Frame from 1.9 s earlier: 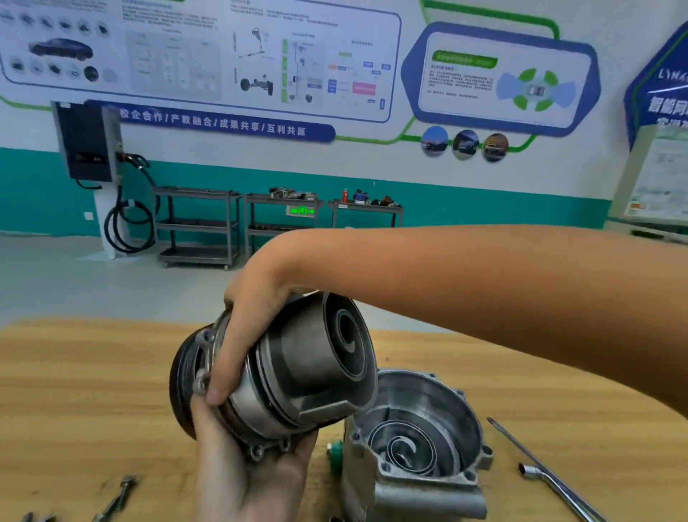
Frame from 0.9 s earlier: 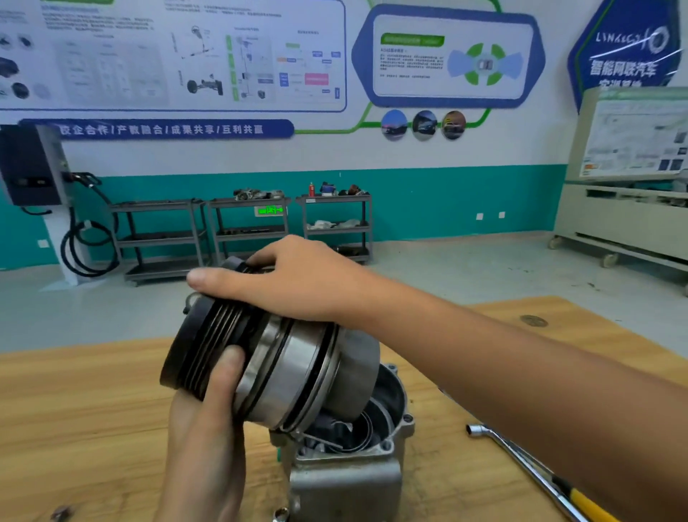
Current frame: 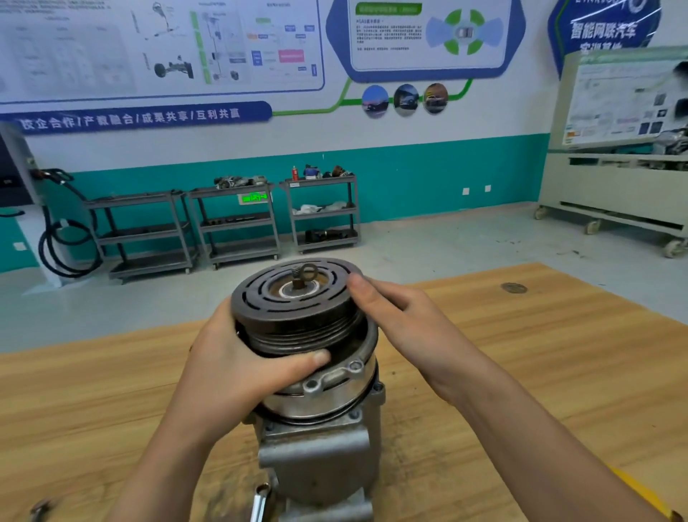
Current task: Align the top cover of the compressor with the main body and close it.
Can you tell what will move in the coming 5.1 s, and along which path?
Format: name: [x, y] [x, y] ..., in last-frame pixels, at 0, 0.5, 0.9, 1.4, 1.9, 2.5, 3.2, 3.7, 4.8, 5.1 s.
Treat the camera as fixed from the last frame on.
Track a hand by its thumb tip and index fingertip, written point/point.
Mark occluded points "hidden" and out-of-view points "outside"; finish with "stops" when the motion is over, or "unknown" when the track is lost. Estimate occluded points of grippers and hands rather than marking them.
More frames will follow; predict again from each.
compressor top cover with black pulley: [305, 334] [302, 332] [308, 328] [321, 326] [319, 332] [293, 326] [304, 349] [306, 353] stops
left hand: [327, 369]/[296, 286] [302, 350]/[297, 293] [258, 348]/[272, 338] [251, 327]/[267, 313] [251, 328]/[256, 325] [232, 289]/[241, 251] [291, 355]/[275, 297] [243, 389]/[245, 369] [241, 374]/[279, 383] [243, 370]/[271, 368]
right hand: [351, 282]/[319, 281] [289, 346]/[307, 291] [311, 344]/[317, 279] [310, 361]/[332, 248] [311, 378]/[330, 271] [288, 347]/[309, 255] [295, 389]/[320, 297] [272, 466]/[378, 344] [266, 443]/[347, 384] [290, 447]/[339, 391]

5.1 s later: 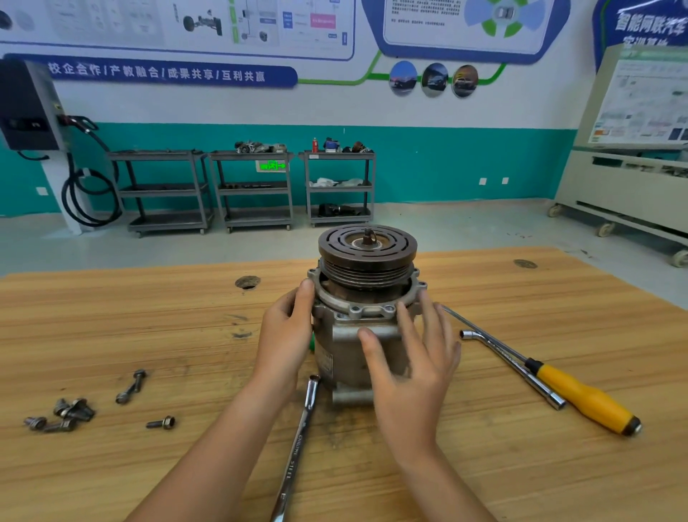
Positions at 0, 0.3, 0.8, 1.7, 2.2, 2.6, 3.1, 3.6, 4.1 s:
left hand: [314, 277]/[331, 283] [377, 318]/[335, 276] [371, 314]/[296, 251] [341, 308]/[305, 264] [338, 301]/[326, 283] [322, 298]/[322, 288] [308, 285]/[315, 280] [336, 324]/[324, 294] [333, 313]/[327, 288]
right hand: [356, 328]/[392, 297] [350, 335]/[423, 284] [366, 326]/[392, 287] [375, 334]/[436, 269] [374, 340]/[419, 263] [376, 340]/[417, 275] [359, 331]/[405, 288] [365, 314]/[407, 271] [378, 308]/[411, 282]

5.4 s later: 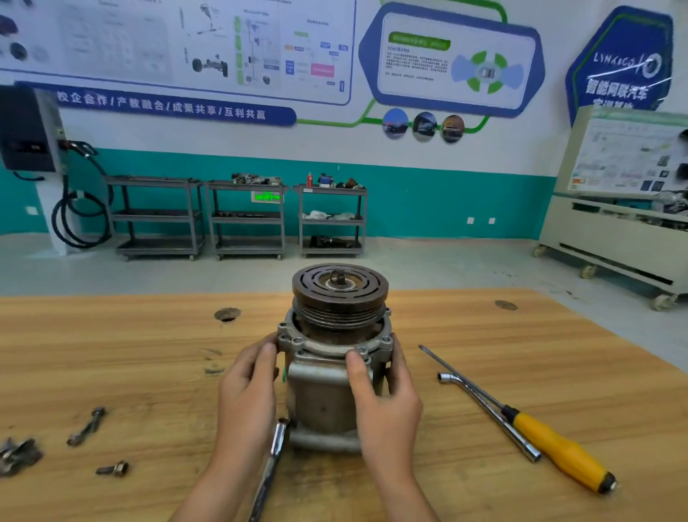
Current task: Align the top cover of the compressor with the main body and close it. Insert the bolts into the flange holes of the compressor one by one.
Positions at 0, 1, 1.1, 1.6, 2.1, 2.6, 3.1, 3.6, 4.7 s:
compressor top cover with black pulley: [339, 309] [336, 312] [336, 312] [338, 313] [326, 323] stops
gray metal compressor main body: [328, 396] [329, 400] [328, 400] [331, 402] [321, 417] stops
long chrome ring wrench: [269, 474] outside outside [178, 466] stops
left hand: [265, 340]/[283, 328] [258, 488]/[248, 464] [245, 481]/[234, 458] [269, 308]/[300, 318] [269, 354]/[272, 332] [279, 353]/[256, 347] [270, 364]/[263, 350] [250, 349]/[231, 374] [272, 350]/[247, 347]
right hand: [341, 355]/[382, 324] [299, 384]/[393, 323] [301, 381]/[390, 325] [320, 385]/[407, 321] [336, 416]/[392, 319] [300, 419]/[387, 315] [304, 415]/[388, 313] [308, 417]/[384, 314] [303, 411]/[372, 318]

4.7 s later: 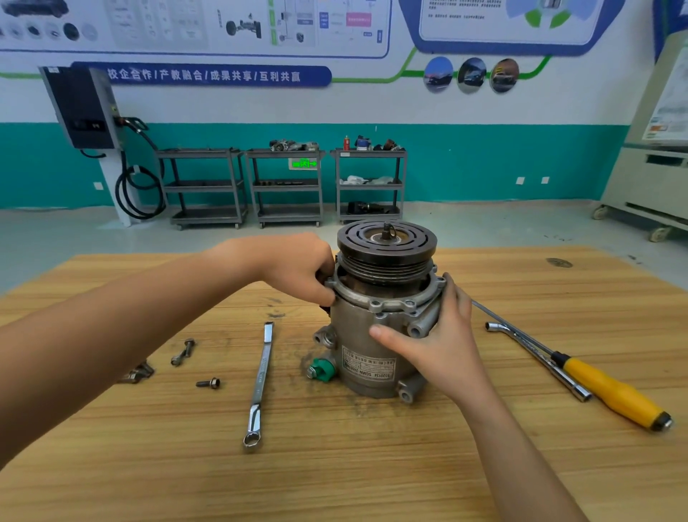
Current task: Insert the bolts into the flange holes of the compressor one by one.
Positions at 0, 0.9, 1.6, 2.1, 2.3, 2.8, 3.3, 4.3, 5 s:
compressor top cover with black pulley: [386, 265] [385, 263] [384, 263] [385, 263] [383, 263] [383, 264] [383, 264] [386, 268] [394, 277]
gray metal compressor main body: [378, 347] [377, 344] [376, 346] [373, 343] [371, 343] [372, 344] [372, 345] [377, 353] [386, 365]
left hand: [333, 292]/[312, 288] [334, 293]/[312, 292] [338, 295]/[319, 305] [336, 276]/[327, 304] [334, 278]/[327, 304] [331, 272]/[330, 299] [333, 278]/[325, 303] [311, 274]/[331, 265] [382, 352]/[348, 292]
right hand: [367, 339]/[425, 265] [368, 342]/[450, 260] [387, 326]/[446, 258] [363, 306]/[432, 284] [360, 306]/[427, 286] [362, 310]/[425, 288] [364, 310]/[422, 287] [380, 326]/[444, 283] [433, 321]/[425, 299]

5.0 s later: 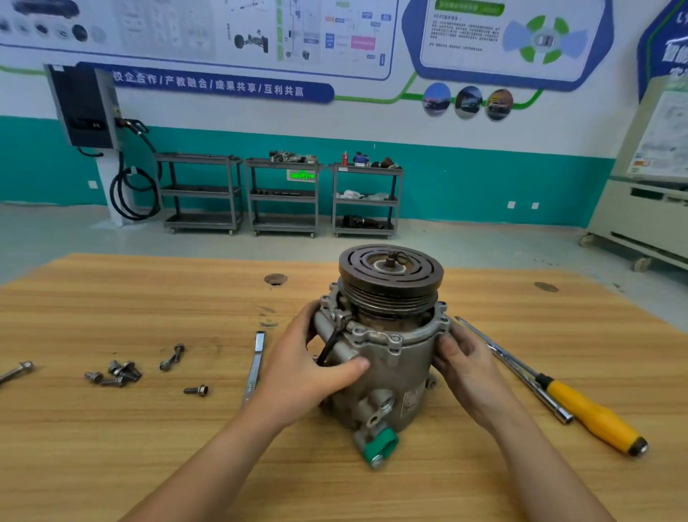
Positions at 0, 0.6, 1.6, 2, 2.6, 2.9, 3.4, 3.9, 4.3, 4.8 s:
compressor top cover with black pulley: [388, 293] [378, 282] [378, 281] [372, 280] stops
gray metal compressor main body: [376, 379] [370, 364] [369, 364] [362, 361] stops
left hand: [374, 366]/[342, 306] [384, 346]/[335, 297] [377, 350]/[317, 284] [355, 339]/[314, 274] [293, 276]/[320, 288] [306, 271]/[319, 288] [307, 291]/[323, 283] [305, 298]/[320, 278] stops
right hand: [424, 338]/[417, 316] [373, 327]/[409, 311] [381, 311]/[452, 287] [362, 330]/[423, 289] [331, 347]/[430, 292] [335, 353]/[439, 291] [323, 346]/[435, 289] [331, 351]/[432, 291] stops

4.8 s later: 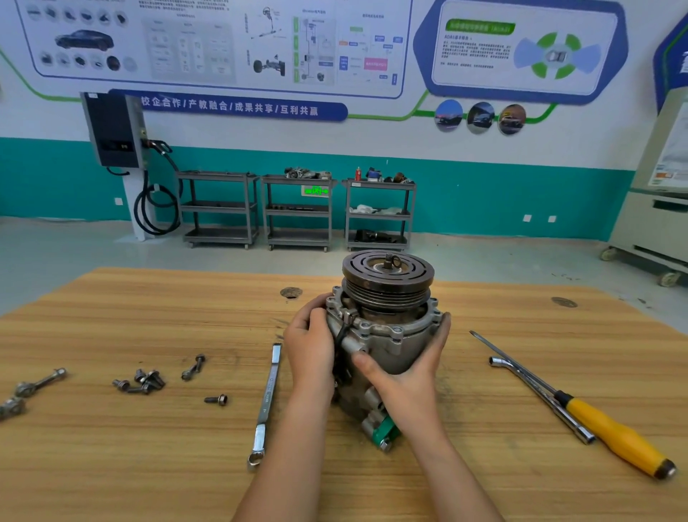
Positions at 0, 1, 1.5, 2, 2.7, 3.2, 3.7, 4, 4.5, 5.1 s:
left hand: [320, 312]/[336, 294] [321, 311]/[334, 294] [320, 312]/[333, 296] [322, 322]/[333, 303] [328, 321]/[338, 311] [325, 319]/[337, 309] stops
right hand: [347, 362]/[446, 306] [344, 356]/[449, 309] [349, 362]/[448, 310] [401, 327]/[444, 308] [408, 331]/[443, 306] [408, 331]/[442, 305] [352, 336]/[431, 308] [360, 333]/[428, 314] [364, 335]/[419, 314] [360, 336]/[414, 315]

